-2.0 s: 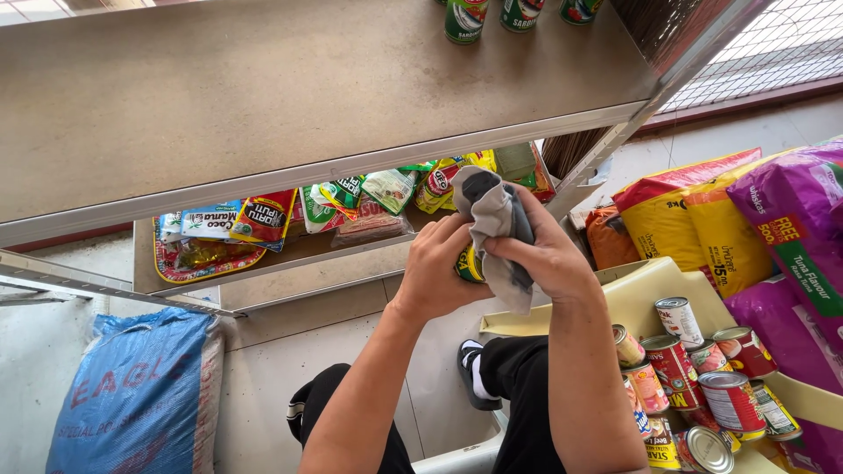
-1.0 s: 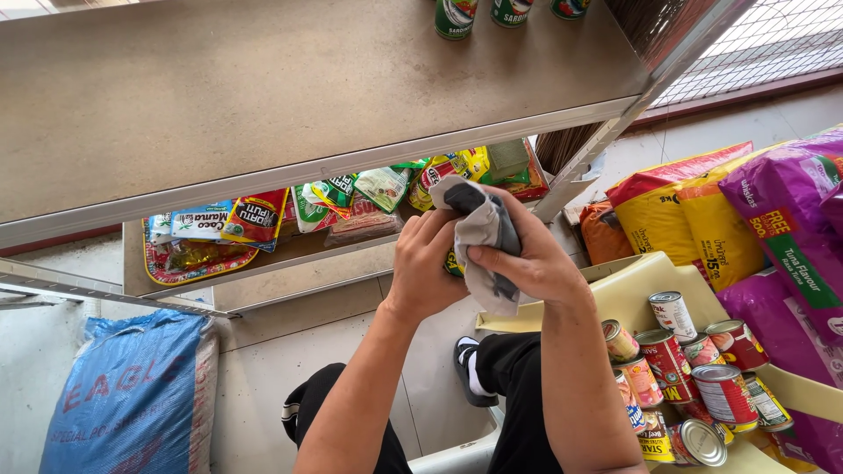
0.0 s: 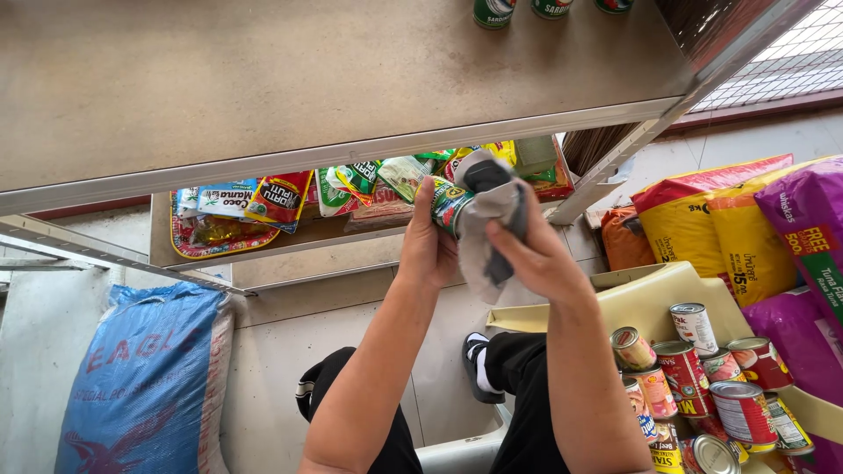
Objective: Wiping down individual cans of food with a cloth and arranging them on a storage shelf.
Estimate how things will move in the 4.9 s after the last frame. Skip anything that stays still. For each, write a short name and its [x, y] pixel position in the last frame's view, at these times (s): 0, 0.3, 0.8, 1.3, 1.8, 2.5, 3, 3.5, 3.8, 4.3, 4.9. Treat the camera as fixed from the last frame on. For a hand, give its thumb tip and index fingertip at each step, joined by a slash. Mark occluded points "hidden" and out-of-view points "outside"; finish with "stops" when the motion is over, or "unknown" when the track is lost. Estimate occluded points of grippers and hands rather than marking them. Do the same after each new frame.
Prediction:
green and yellow Mega sardine can: [450, 207] [449, 208] [446, 209] [462, 214] [549, 63] [613, 32] [610, 21] [617, 13] [680, 20] stops
grey cleaning cloth: [493, 217] [498, 215] [492, 240] [512, 248] [492, 257] [499, 263] [499, 267] [491, 272] [493, 280] [451, 271] [484, 287]
Young's Town sardine can: [786, 425] [786, 425] [786, 425] [786, 425] [786, 425] [786, 425] [786, 425] [786, 425] [786, 425] [786, 425] [775, 400]
left hand: [422, 180]/[453, 182] [420, 181]/[453, 183] [427, 183]/[453, 181] [471, 212]/[453, 174] [566, 90]/[544, 12] [611, 66]/[597, 8] [599, 62]/[578, 20] [614, 61]/[588, 10] [636, 31]/[636, 6] outside [775, 414]/[778, 375]
right hand: [491, 223]/[491, 179] [482, 223]/[489, 192] [469, 253]/[479, 193] [500, 258]/[497, 217] [490, 264]/[484, 224] [487, 264]/[481, 224] [486, 266]/[479, 222] [478, 266]/[475, 228] [480, 266]/[476, 241] [466, 286]/[461, 270] [511, 331]/[509, 297]

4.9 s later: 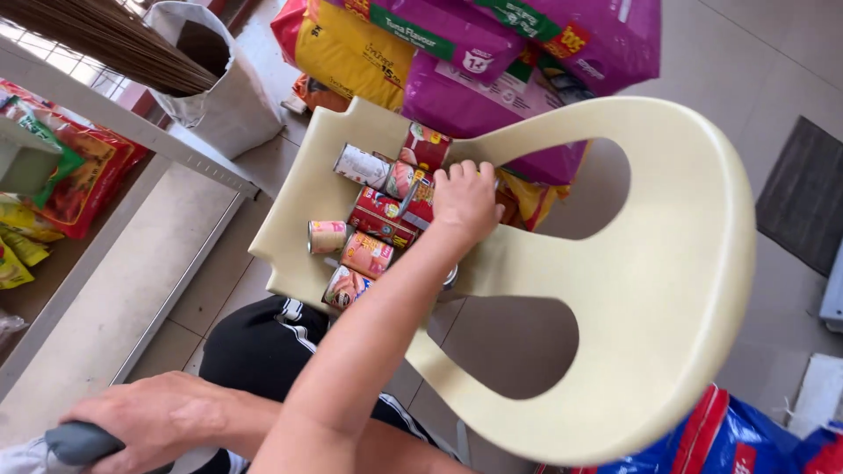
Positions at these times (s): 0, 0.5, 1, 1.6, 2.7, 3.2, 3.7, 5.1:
grey cleaning cloth: [63, 449] outside [99, 452] [114, 416] outside outside outside outside
Young's Town sardine can: [488, 197] [486, 180] [482, 171] [237, 104] outside outside outside outside
left hand: [501, 208]/[482, 172] [492, 201]/[471, 162] [487, 200]/[464, 155] [127, 93]/[224, 82] outside outside outside outside
right hand: [171, 426]/[144, 395] [316, 377]/[292, 354] [173, 439]/[149, 405] [143, 431]/[126, 397] outside outside outside outside

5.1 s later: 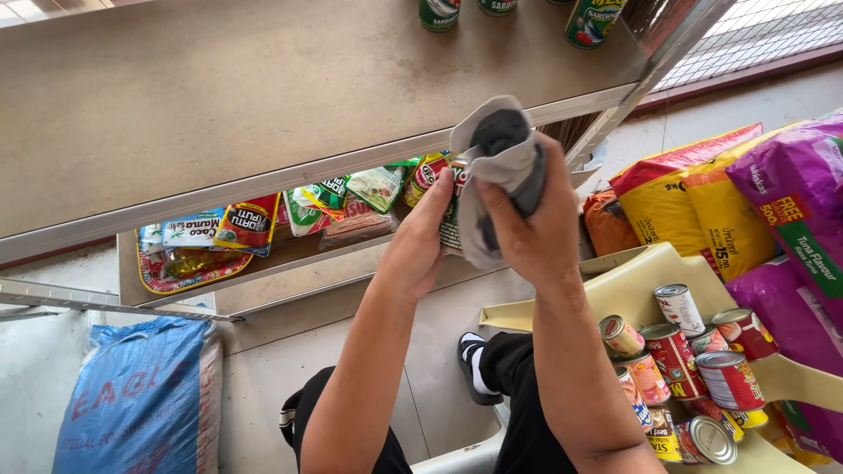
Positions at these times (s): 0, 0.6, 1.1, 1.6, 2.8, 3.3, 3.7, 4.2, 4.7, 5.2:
grey cleaning cloth: [499, 169] [491, 188] [518, 172] [481, 207] [500, 190] [483, 204] [460, 193] [451, 216] [461, 212] [450, 216]
Young's Town sardine can: [456, 208] [461, 202] [470, 221] [457, 203] [454, 206] [456, 203] [434, 192] [422, 203] [440, 187] [426, 192]
left hand: [442, 179]/[472, 170] [437, 179]/[470, 168] [445, 194]/[478, 187] [432, 178]/[457, 170] [442, 190]/[456, 169] [434, 182]/[463, 178] [410, 175]/[432, 168] [403, 176]/[425, 168] [431, 191]/[431, 173] [410, 175]/[437, 170]
right hand: [468, 193]/[504, 137] [464, 213]/[513, 137] [499, 184]/[521, 147] [463, 231]/[491, 149] [469, 210]/[502, 153] [459, 222]/[489, 144] [434, 212]/[477, 130] [429, 239]/[476, 139] [437, 255]/[475, 137] [429, 251]/[462, 150]

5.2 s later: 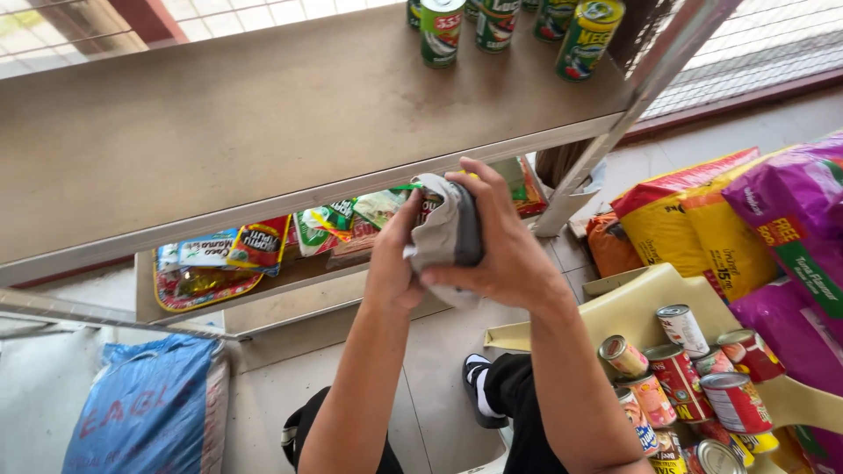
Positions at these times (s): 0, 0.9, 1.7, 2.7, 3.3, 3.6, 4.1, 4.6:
grey cleaning cloth: [448, 233] [467, 226] [469, 217] [462, 227] [478, 210] [469, 230] [523, 198] [479, 233]
Young's Town sardine can: [427, 211] [446, 217] [451, 212] [443, 223] [443, 254] [457, 224] [454, 242] [455, 225]
left hand: [410, 194]/[437, 189] [427, 199]/[444, 190] [427, 196]/[438, 181] [422, 194]/[446, 191] [442, 206]/[450, 195] [442, 202]/[453, 190] [434, 196]/[463, 201] [451, 205]/[454, 189]
right hand: [428, 267]/[458, 171] [451, 249]/[472, 177] [436, 238]/[472, 167] [443, 251]/[467, 177] [453, 240]/[486, 178] [446, 269]/[471, 181] [534, 192]/[514, 178] [453, 268]/[470, 185]

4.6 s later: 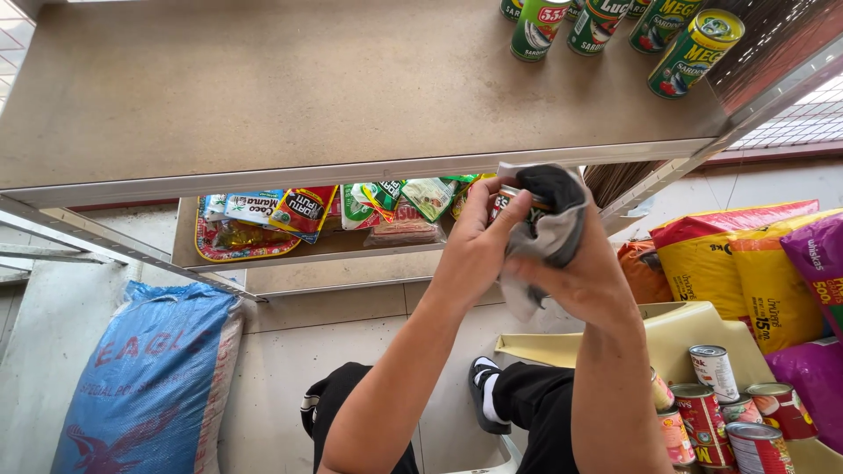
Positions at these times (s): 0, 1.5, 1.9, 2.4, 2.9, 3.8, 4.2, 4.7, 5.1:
grey cleaning cloth: [545, 228] [552, 230] [548, 237] [548, 248] [544, 237] [527, 238] [523, 241] [528, 243] [553, 233]
Young's Town sardine can: [516, 216] [527, 228] [527, 227] [522, 239] [511, 232] [498, 216] [497, 207] [499, 217] [505, 234]
left hand: [519, 195]/[520, 180] [519, 198]/[522, 188] [523, 200]/[523, 189] [505, 187]/[524, 190] [497, 184]/[514, 192] [496, 189]/[513, 184] [505, 197]/[506, 184] [503, 201]/[506, 185] [494, 190]/[510, 198]
right hand: [513, 258]/[543, 177] [516, 260]/[545, 180] [516, 262]/[551, 180] [520, 268]/[550, 183] [505, 270]/[540, 182] [501, 265]/[544, 184] [500, 255]/[549, 177] [511, 243]/[545, 181] [526, 233]/[552, 200]

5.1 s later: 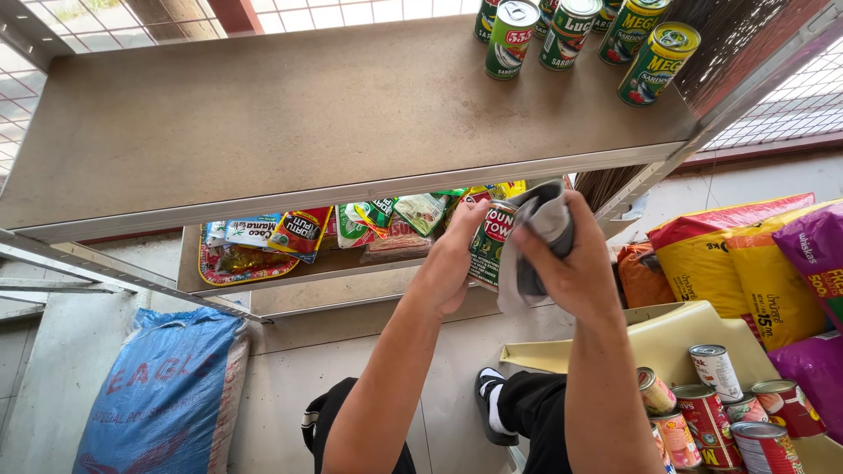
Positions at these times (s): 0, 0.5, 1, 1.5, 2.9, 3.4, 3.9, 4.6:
grey cleaning cloth: [540, 240] [549, 235] [535, 242] [538, 247] [564, 266] [558, 272] [558, 276] [545, 270]
Young's Town sardine can: [494, 244] [501, 244] [503, 233] [503, 241] [512, 261] stops
left hand: [480, 202]/[497, 208] [514, 228]/[504, 203] [497, 213]/[501, 202] [488, 209]/[507, 203] [541, 295]/[537, 224] stops
right hand: [514, 241]/[537, 209] [517, 241]/[544, 193] [512, 244]/[541, 196] [524, 241]/[549, 198] [550, 261]/[545, 222] [557, 257]/[546, 223] [545, 267]/[541, 223] [540, 256]/[536, 221]

